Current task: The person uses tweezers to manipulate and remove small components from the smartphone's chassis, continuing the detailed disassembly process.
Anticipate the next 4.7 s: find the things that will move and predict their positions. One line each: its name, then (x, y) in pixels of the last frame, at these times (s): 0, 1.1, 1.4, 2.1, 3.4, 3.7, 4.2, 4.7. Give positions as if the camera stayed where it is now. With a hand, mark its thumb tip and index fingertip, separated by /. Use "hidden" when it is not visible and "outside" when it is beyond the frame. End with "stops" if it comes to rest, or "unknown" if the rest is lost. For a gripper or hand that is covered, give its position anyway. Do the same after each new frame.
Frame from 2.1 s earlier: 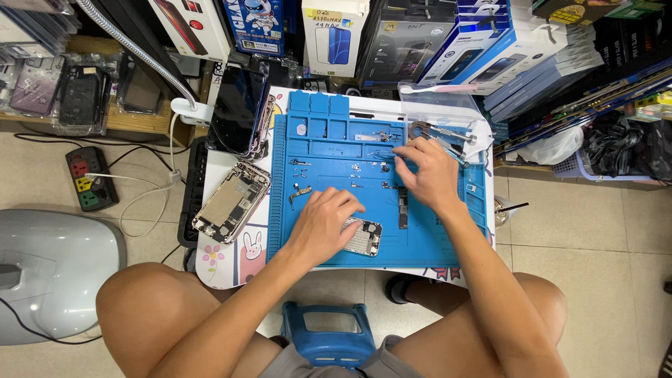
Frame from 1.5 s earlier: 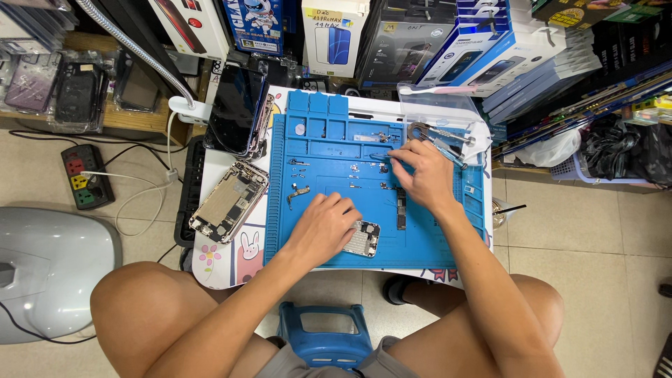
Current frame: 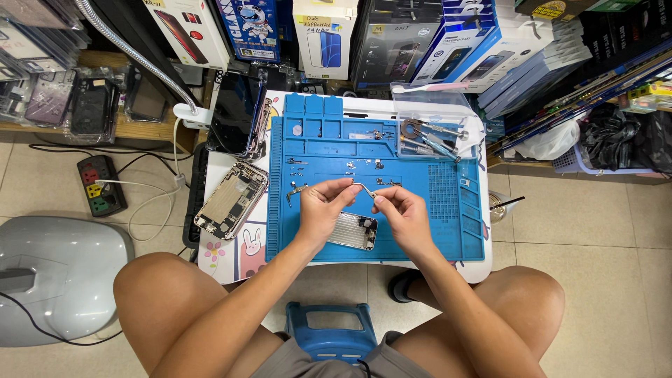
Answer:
phone screen assembly with metal backplate: (350, 231) (350, 231) (353, 234) (361, 204) (359, 195) (359, 201) stops
curved metal tweezers: (371, 193) (415, 181) (418, 180) (432, 177) (393, 196) (393, 200) stops
left hand: (360, 189)/(355, 179) (346, 237)/(356, 216) (347, 240)/(354, 218) (355, 196)/(359, 186) (342, 207)/(341, 183) (340, 217)/(341, 194) (334, 219)/(339, 192) (331, 204)/(341, 181)
right hand: (377, 197)/(370, 194) (419, 185)/(412, 183) (426, 186)/(419, 183) (438, 181)/(430, 177) (400, 199)/(395, 198) (399, 201)/(395, 199) stops

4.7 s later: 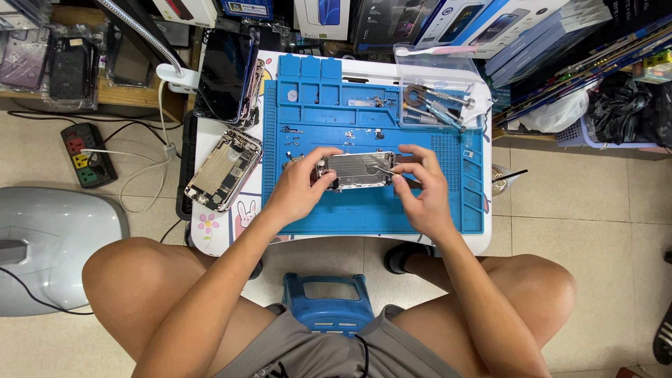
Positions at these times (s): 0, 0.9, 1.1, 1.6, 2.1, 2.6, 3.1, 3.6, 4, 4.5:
curved metal tweezers: (391, 173) (365, 195) (359, 196) (356, 191) (354, 191) (353, 190) (354, 190) (385, 189) (393, 210) (376, 208)
left hand: (330, 174)/(340, 151) (326, 173)/(332, 161) (326, 174)/(331, 164) (326, 173)/(334, 164) (326, 175)/(332, 166) (326, 175)/(331, 167) (326, 176)/(331, 168) (334, 185)/(334, 171) (337, 183)/(334, 176) (337, 182)/(335, 176)
right hand: (396, 174)/(394, 172) (373, 199)/(370, 198) (363, 200)/(365, 200) (360, 198)/(362, 193) (360, 198)/(358, 190) (361, 199)/(359, 191) (363, 198)/(359, 191) (390, 205)/(380, 196) (376, 210)/(376, 193) (367, 202)/(362, 198)

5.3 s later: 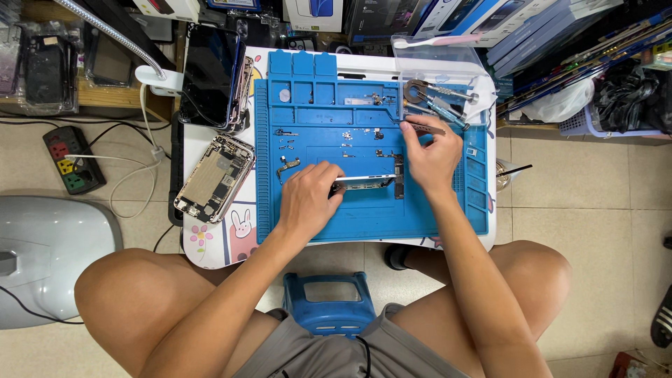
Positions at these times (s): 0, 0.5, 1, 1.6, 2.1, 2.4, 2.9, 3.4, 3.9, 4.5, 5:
curved metal tweezers: (418, 125) (408, 123) (406, 121) (407, 120) (406, 120) (407, 120) (402, 122) (402, 122) (415, 123) (433, 137) (413, 122)
right hand: (405, 121)/(407, 119) (395, 119)/(397, 118) (395, 118)/(395, 116) (396, 118)/(396, 116) (395, 117)/(395, 116) (396, 117)/(396, 116) (392, 117)/(391, 115) (391, 117)/(390, 115) (400, 118)/(397, 115) (417, 131)/(416, 127) (401, 118)/(401, 115)

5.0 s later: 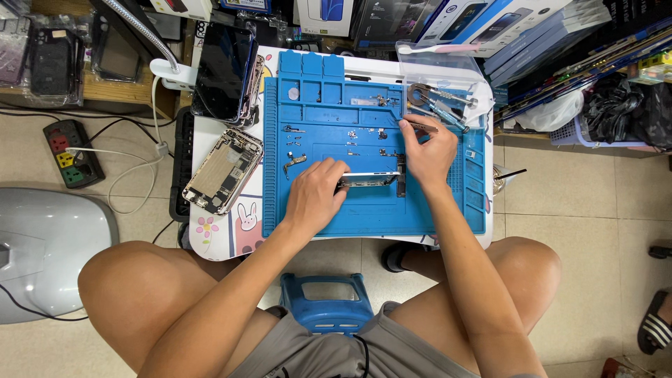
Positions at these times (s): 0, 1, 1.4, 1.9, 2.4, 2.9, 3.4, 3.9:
curved metal tweezers: (416, 124) (414, 125) (419, 150) (402, 166) (398, 167) (450, 159) (444, 173) (441, 172)
left hand: (343, 188)/(346, 176) (344, 191)/(346, 176) (365, 180)/(353, 169) (352, 169)/(359, 156) (351, 170)/(360, 169) stops
right hand: (405, 120)/(405, 117) (402, 120)/(402, 118) (398, 145)/(395, 141) (383, 168)/(379, 165) (380, 171)/(376, 169) (429, 157)/(427, 150) (437, 177)/(436, 162) (432, 183)/(433, 168)

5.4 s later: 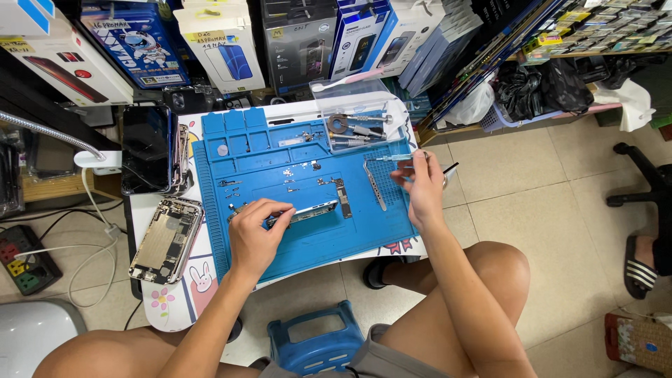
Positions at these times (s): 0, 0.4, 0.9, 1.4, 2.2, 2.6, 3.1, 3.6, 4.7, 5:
light blue precision screwdriver: (399, 158) (344, 203) (337, 182) (333, 185) (325, 182) (321, 188) (319, 189) (318, 190) (321, 186) (321, 185)
right hand: (421, 153)/(411, 159) (357, 177)/(350, 182) (320, 178)/(309, 190) (312, 184)/(310, 189) (306, 182)/(305, 190) (299, 188)/(300, 197) stops

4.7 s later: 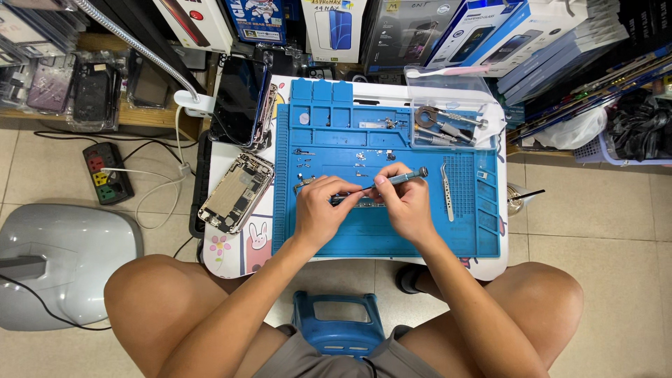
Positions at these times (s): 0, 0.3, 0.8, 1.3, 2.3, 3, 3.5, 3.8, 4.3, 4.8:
light blue precision screwdriver: (398, 180) (399, 178) (402, 178) (401, 175) (399, 195) (383, 197) (378, 199) (378, 198) (377, 199) (368, 200)
left hand: (359, 189)/(363, 187) (359, 190)/(362, 187) (357, 189)/(362, 185) (367, 202)/(366, 193) (351, 210)/(356, 197) (350, 206)/(354, 198) stops
right hand: (378, 176)/(375, 183) (376, 176)/(375, 184) (379, 175)/(377, 181) (381, 171)/(380, 173) (400, 185)/(399, 192) (368, 192)/(374, 199) (364, 194)/(370, 200) (364, 193)/(369, 200) (363, 193)/(368, 199) (358, 194)/(360, 192)

